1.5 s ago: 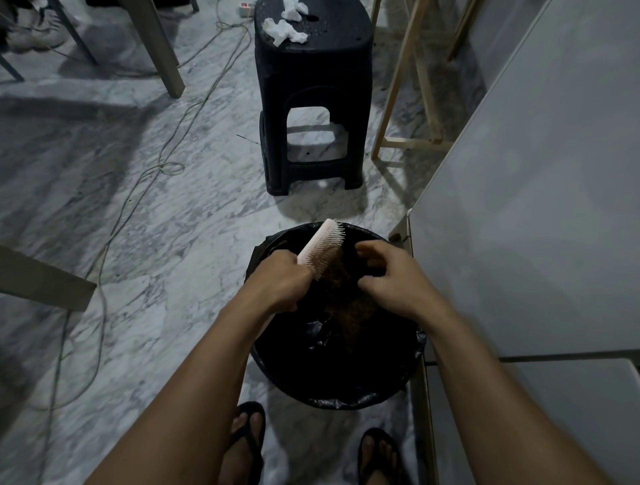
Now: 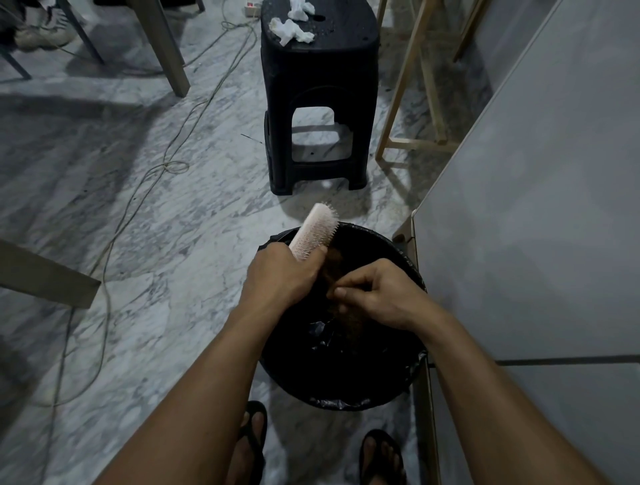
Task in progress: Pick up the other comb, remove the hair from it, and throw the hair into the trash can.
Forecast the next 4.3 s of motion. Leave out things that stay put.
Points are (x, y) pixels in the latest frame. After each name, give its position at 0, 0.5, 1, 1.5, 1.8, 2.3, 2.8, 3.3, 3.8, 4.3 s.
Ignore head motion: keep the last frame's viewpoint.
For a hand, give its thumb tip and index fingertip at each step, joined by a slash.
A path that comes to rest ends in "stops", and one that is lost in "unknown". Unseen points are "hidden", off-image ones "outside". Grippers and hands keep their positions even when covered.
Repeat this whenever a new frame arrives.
pale pink hairbrush: (311, 236) (315, 226) (327, 232) (332, 241) (343, 248) (339, 251) (342, 259) (335, 249) (341, 254) (317, 231)
tuft of brown hair: (333, 272) (346, 283) (351, 279) hidden hidden hidden hidden hidden hidden hidden
left hand: (323, 243)/(293, 266) (323, 236)/(302, 267) (337, 240)/(312, 274) (346, 238)/(319, 281) (335, 234)/(325, 280) (330, 237)/(326, 270) (334, 238)/(333, 283) (321, 232)/(324, 274) (334, 257)/(328, 275) (310, 229)/(309, 252)
right hand: (334, 288)/(326, 293) (365, 319)/(356, 308) (356, 277)/(359, 298) (367, 303)/(364, 255) (345, 281)/(335, 279) (380, 281)/(380, 266) (355, 254)/(356, 246) (373, 262)/(371, 248) (340, 263)/(353, 258) (373, 300)/(367, 307)

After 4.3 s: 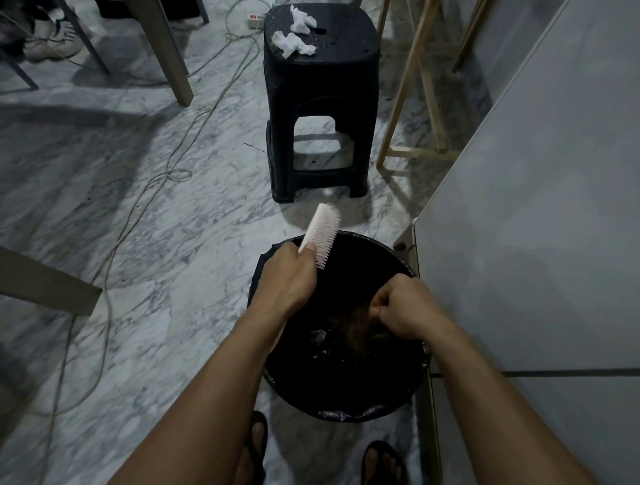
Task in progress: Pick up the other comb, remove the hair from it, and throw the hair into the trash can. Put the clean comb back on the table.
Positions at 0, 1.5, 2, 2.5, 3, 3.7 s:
pale pink hairbrush: (318, 240) (350, 269) (354, 287) (369, 217) hidden hidden
left hand: (312, 238)/(311, 261) (338, 260)/(337, 292) (327, 313)/(326, 299) (315, 238)/(326, 220) unknown
right hand: (374, 310)/(369, 316) (364, 257)/(381, 223) (388, 268)/(384, 256) (431, 194)/(423, 198) unknown

